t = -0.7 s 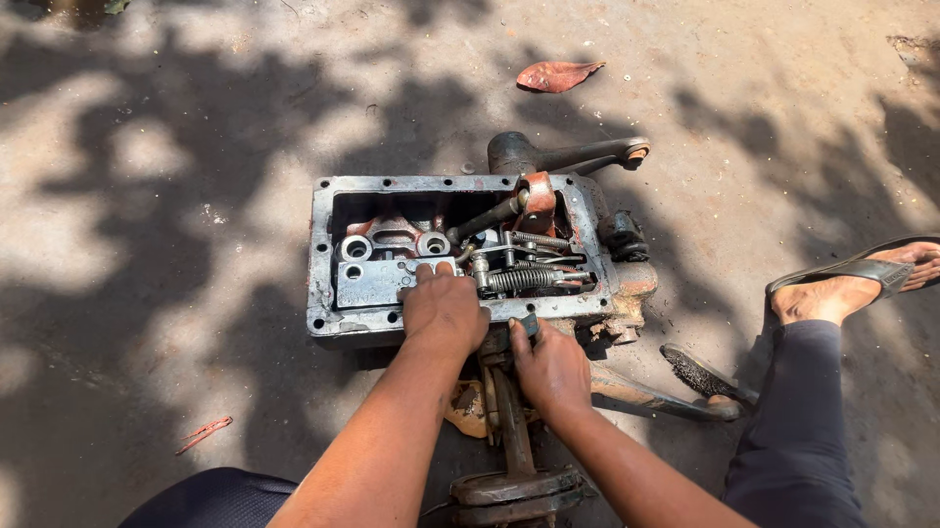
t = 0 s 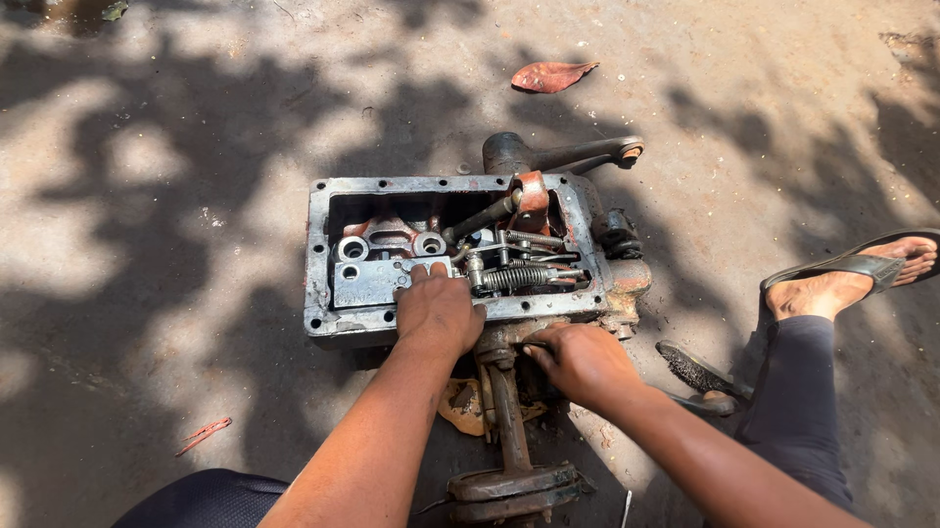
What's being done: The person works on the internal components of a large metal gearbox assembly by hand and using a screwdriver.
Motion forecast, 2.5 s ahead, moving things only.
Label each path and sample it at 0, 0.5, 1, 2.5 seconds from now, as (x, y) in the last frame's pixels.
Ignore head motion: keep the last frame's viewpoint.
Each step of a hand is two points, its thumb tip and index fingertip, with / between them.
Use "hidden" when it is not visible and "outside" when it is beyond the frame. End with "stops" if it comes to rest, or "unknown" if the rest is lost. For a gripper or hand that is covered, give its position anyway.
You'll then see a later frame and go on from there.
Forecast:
small dark grey sandpaper piece: (535, 340) (529, 329) (537, 365) (553, 357)
right hand: (531, 345)/(534, 335) (528, 347)/(528, 342) (528, 359)/(536, 357) (542, 367)/(552, 356)

